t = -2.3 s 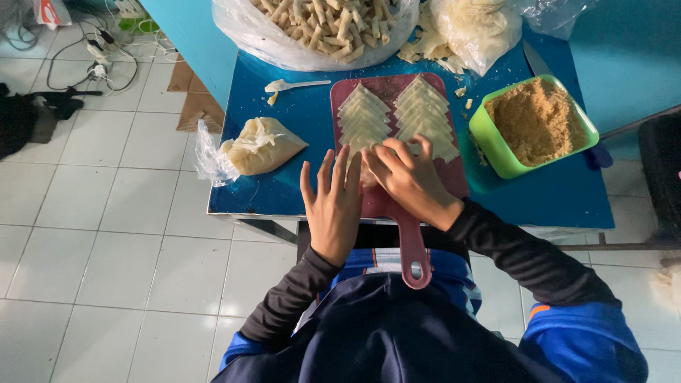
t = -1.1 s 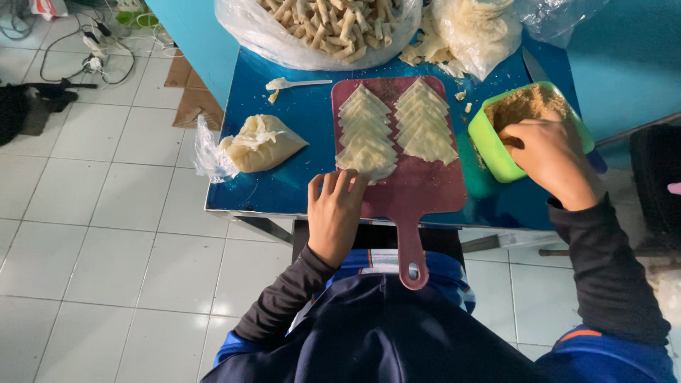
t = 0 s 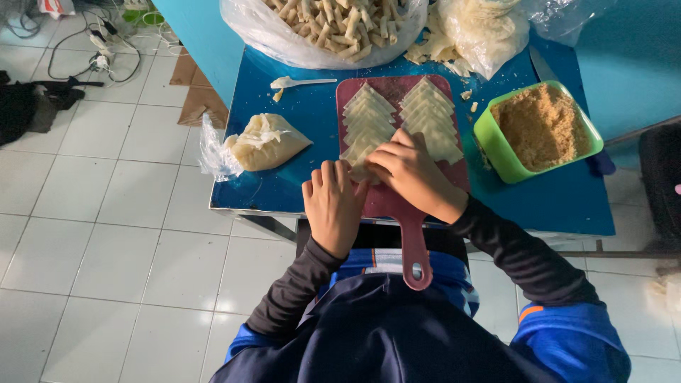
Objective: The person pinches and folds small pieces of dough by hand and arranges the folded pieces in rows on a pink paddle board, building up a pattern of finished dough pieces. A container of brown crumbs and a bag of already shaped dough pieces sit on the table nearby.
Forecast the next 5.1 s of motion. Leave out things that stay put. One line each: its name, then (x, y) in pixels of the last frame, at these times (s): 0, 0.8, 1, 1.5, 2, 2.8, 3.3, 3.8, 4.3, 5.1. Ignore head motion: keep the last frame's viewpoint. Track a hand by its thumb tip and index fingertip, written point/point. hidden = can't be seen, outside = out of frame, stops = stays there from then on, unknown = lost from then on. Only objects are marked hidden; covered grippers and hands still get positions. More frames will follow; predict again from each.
pale triangular dough wrapper: (360, 168) (364, 170) (362, 169) (366, 170) (373, 165) stops
left hand: (367, 182)/(346, 167) (376, 179)/(344, 170) (370, 177)/(344, 167) (364, 181)/(348, 168) (374, 173)/(360, 161) (366, 176)/(364, 164) (369, 187)/(365, 168) (362, 171)/(359, 164) (366, 169)/(365, 162) (368, 171)/(365, 161)
right hand: (372, 170)/(367, 161) (384, 175)/(378, 166) (385, 173)/(380, 166) (383, 171)/(379, 164) (399, 164)/(399, 159) (383, 172)/(385, 162) (392, 177)/(383, 173) (377, 181)/(382, 166) (381, 170)/(380, 159) (379, 166)/(375, 158)

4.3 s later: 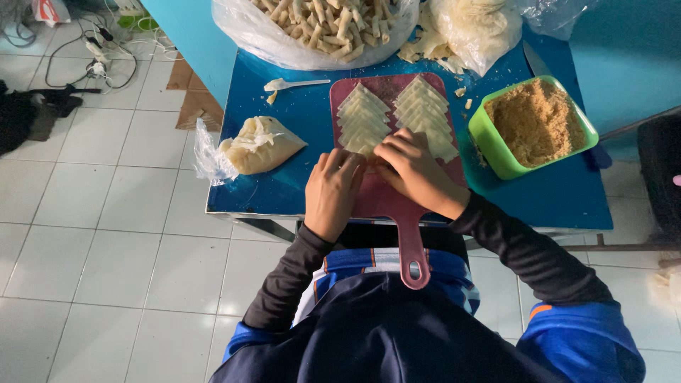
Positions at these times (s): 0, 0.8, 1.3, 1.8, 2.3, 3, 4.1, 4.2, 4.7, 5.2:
left hand: (362, 169)/(362, 162) (365, 171)/(361, 160) (363, 172)/(362, 159) (358, 168)/(358, 154) (356, 169)/(357, 154) (357, 175)/(357, 161) (346, 167)/(344, 149) (348, 168)/(339, 153) (353, 169)/(341, 155) (361, 169)/(345, 144)
right hand: (378, 170)/(377, 158) (375, 166)/(372, 157) (377, 167)/(373, 157) (377, 162)/(374, 150) (374, 161)/(374, 153) (376, 155)/(370, 137) (505, 139)/(506, 124) (504, 141)/(506, 133) (515, 124)/(516, 124) (364, 157)/(362, 147)

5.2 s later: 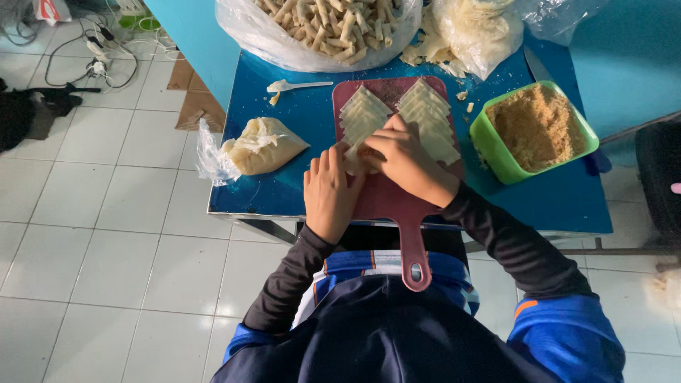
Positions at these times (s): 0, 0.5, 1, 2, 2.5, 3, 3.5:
pale triangular dough wrapper: (359, 160) (364, 161) stops
left hand: (362, 171)/(346, 146) (363, 168)/(345, 146) (366, 170)/(352, 149) (367, 164)/(364, 155) (366, 167)/(362, 153) (359, 181)/(355, 163) (358, 157)/(352, 151)
right hand: (365, 159)/(363, 149) (371, 162)/(371, 152) (395, 153)/(394, 149) (384, 161)/(385, 147) (378, 162)/(370, 141) (381, 167)/(376, 160) (370, 159)/(372, 152)

